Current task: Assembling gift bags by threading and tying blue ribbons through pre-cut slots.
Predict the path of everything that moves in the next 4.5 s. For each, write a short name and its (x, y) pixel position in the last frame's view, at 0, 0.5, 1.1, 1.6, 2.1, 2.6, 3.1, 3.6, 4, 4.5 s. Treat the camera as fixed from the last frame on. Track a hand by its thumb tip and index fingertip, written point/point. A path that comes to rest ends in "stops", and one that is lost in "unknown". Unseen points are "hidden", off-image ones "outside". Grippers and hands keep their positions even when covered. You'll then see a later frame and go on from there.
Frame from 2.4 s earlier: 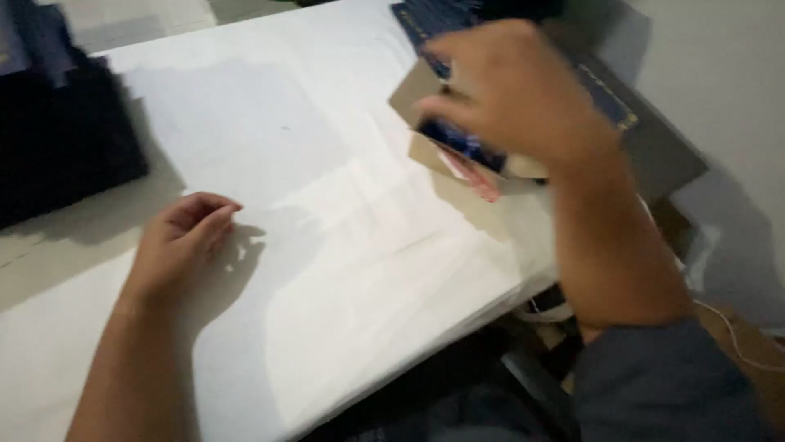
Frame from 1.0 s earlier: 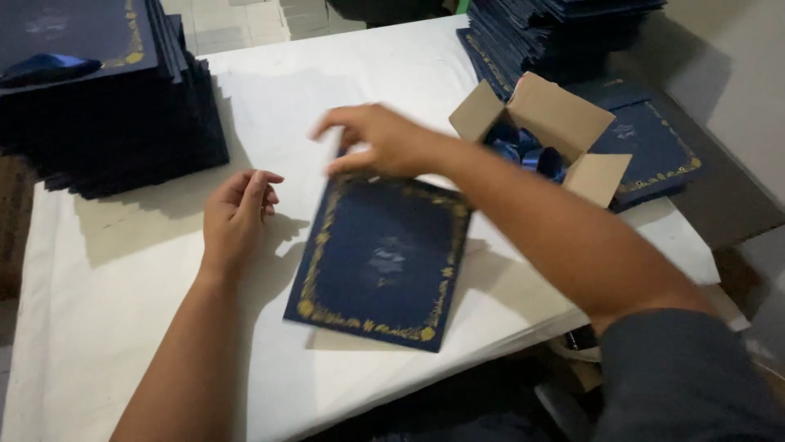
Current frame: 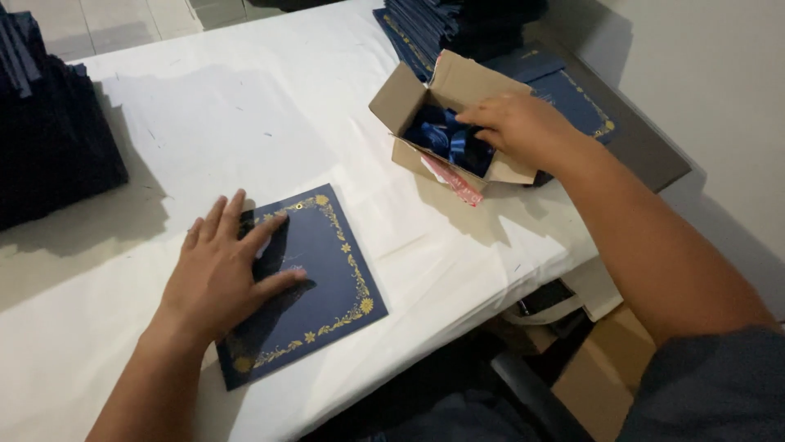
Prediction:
blue satin ribbon: hidden (490, 123) (442, 212) (228, 145) (311, 179) (324, 176) (317, 167) (320, 163) (319, 168) (322, 171)
left hand: (303, 274)/(282, 212) (296, 269)/(275, 205) (286, 279)/(211, 165) (196, 202)/(198, 214) (256, 238)/(258, 245) (264, 221)/(261, 222) (250, 203)/(251, 205) (250, 211)/(248, 201) (245, 214)/(241, 198) (247, 217)/(246, 203)
right hand: (482, 136)/(461, 122) (500, 103)/(492, 101) (245, 179)/(253, 169) (296, 89)/(299, 94) (234, 250)/(201, 214) (251, 212)/(218, 181) (250, 214)/(244, 201) (256, 202)/(255, 202) (258, 208)/(254, 205) (263, 210)/(260, 212)

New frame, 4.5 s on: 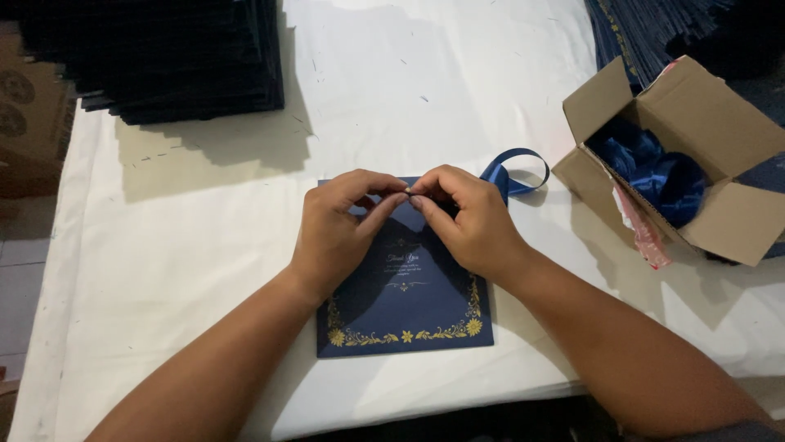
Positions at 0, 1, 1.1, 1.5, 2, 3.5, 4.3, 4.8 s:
navy gift bag with gold floral border: (404, 265) (404, 265) (404, 265) (404, 265) (404, 265) (394, 298) (404, 317) (413, 320)
blue satin ribbon: (498, 176) (495, 174) (493, 173) (494, 171) (492, 171) (491, 153) (481, 186) (483, 188)
left hand: (398, 198)/(403, 184) (402, 208)/(406, 200) (402, 204)/(405, 198) (396, 210)/(407, 203) (399, 207)/(405, 199) (394, 229)/(390, 195) (377, 229)/(394, 234) (392, 235)/(398, 229)
right hand: (416, 196)/(412, 196) (419, 202)/(409, 203) (418, 201)/(407, 203) (415, 201)/(410, 203) (414, 192)/(408, 194) (423, 189)/(424, 189) (401, 228)/(408, 233) (398, 232)/(407, 239)

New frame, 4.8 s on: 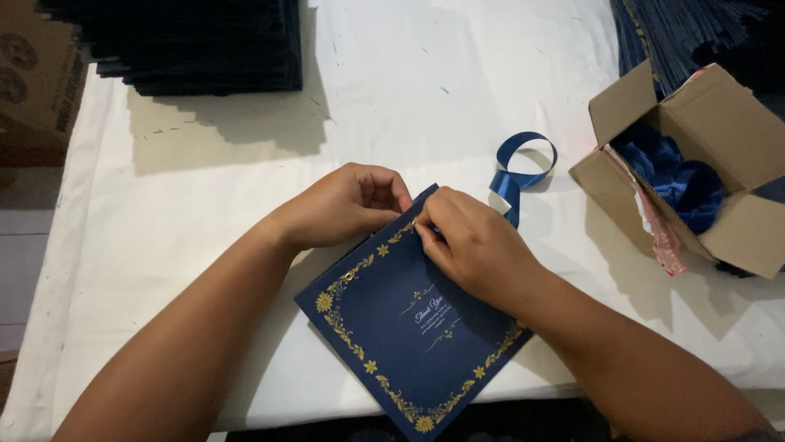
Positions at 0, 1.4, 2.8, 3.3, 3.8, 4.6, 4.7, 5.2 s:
navy gift bag with gold floral border: (424, 312) (428, 312) (423, 317) (456, 289) stops
blue satin ribbon: (508, 182) (508, 181) (508, 176) (530, 155) (398, 179) (380, 123) (426, 154) (443, 200)
left hand: (410, 224)/(417, 219) (411, 227)/(417, 217) (382, 183)/(383, 158) (415, 201)/(418, 182) (405, 153)/(416, 151) (312, 88)/(313, 72) (392, 144)/(378, 124) (440, 200)/(425, 196)
right hand: (417, 221)/(426, 230) (414, 223)/(426, 240) (422, 249)/(428, 202) (474, 230)/(465, 206) (442, 195)/(443, 196) (494, 136)/(491, 134) (496, 158)/(509, 103) (421, 213)/(425, 163)

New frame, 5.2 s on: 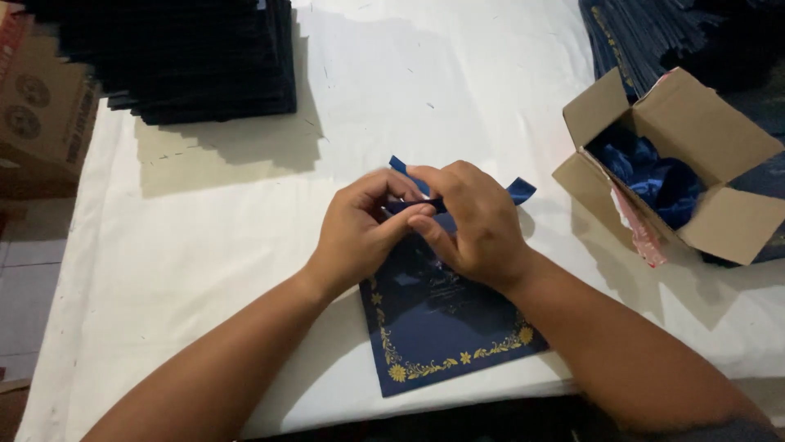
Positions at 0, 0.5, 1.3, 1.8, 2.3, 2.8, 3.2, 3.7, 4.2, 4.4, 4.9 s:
navy gift bag with gold floral border: (445, 289) (445, 289) (445, 289) (445, 289) (445, 289) (445, 289) (445, 289) (449, 290) (459, 280) (459, 282) (455, 288)
blue satin ribbon: (429, 205) (428, 195) (429, 190) (440, 199) (446, 204) (451, 206) (448, 204) (537, 226) (524, 224) (520, 220) (512, 222)
left hand: (428, 205)/(413, 203) (415, 201)/(411, 159) (411, 199)/(418, 186) (409, 199)/(414, 190) (404, 207)/(416, 198) (398, 205)/(411, 198) (408, 204)/(413, 203) (390, 206)/(388, 197) (395, 219)/(392, 218) (394, 208)/(395, 215) (399, 234)/(402, 230)
right hand: (409, 218)/(410, 172) (425, 199)/(425, 199) (428, 191)/(422, 188) (423, 195)/(421, 195) (428, 199)/(416, 198) (424, 196)/(417, 201) (423, 196)/(417, 198) (421, 205)/(421, 205) (415, 223)/(422, 227) (416, 223)/(423, 228) (405, 236)/(417, 241)

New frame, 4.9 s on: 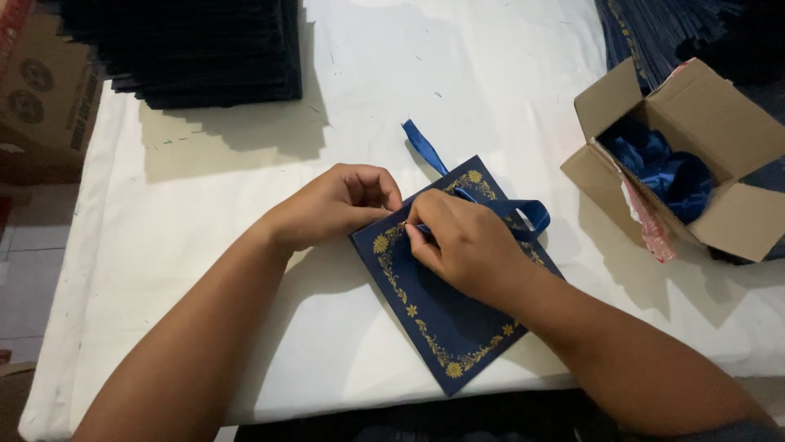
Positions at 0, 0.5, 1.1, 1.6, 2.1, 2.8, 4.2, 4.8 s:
navy gift bag with gold floral border: (459, 277) (464, 283) (470, 288) (441, 315) (426, 313) (424, 306) (420, 301) (420, 301)
blue satin ribbon: (519, 211) (422, 224) (438, 218) (430, 242) (419, 242) (415, 231) (408, 223) (408, 222)
left hand: (403, 223)/(406, 218) (361, 164)/(363, 140) (385, 212)/(352, 226) (378, 205)/(361, 218) (382, 183)/(359, 201) (376, 176)/(367, 182) (388, 107)/(381, 112) (387, 104)/(379, 114)
right hand: (409, 224)/(421, 230) (388, 256)/(402, 200) (464, 168)/(471, 169) (447, 197)/(457, 194) (447, 157)/(466, 174) (449, 171)/(457, 175) (434, 129)/(446, 87) (420, 129)/(416, 126)

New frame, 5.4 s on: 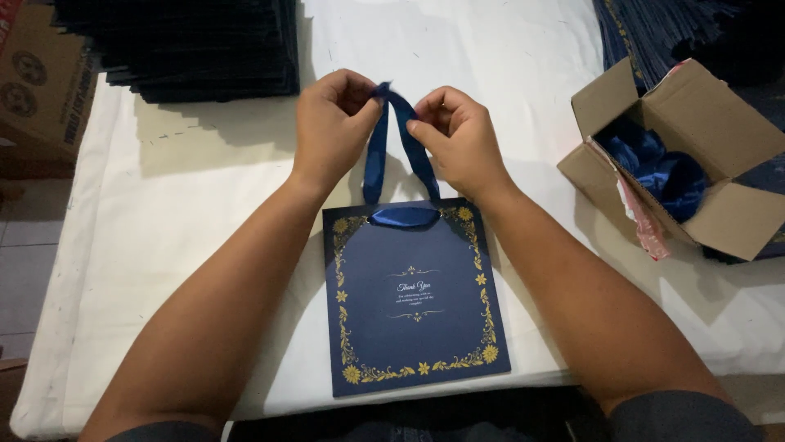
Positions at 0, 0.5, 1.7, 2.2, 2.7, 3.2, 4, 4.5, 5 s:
navy gift bag with gold floral border: (415, 293) (415, 293) (415, 293) (415, 293) (415, 293) (415, 293) (415, 293) (392, 229) (395, 231)
blue satin ribbon: (405, 216) (404, 216) (404, 216) (404, 216) (403, 214) (398, 209) (377, 190) (404, 122) (396, 126)
left hand: (377, 100)/(381, 101) (387, 95)/(393, 109) (394, 111)/(402, 106) (404, 122)/(410, 111) (382, 91)/(395, 89) (372, 77)/(386, 74) (344, 67)/(355, 68) (386, 88)/(359, 47) (390, 118)/(397, 63)
right hand: (410, 121)/(417, 118) (410, 117)/(416, 125) (409, 116)/(416, 120) (398, 127)/(404, 130) (387, 151)/(385, 145) (393, 156)/(383, 143) (397, 166)/(373, 171) (406, 108)/(412, 119) (391, 102)/(405, 120)

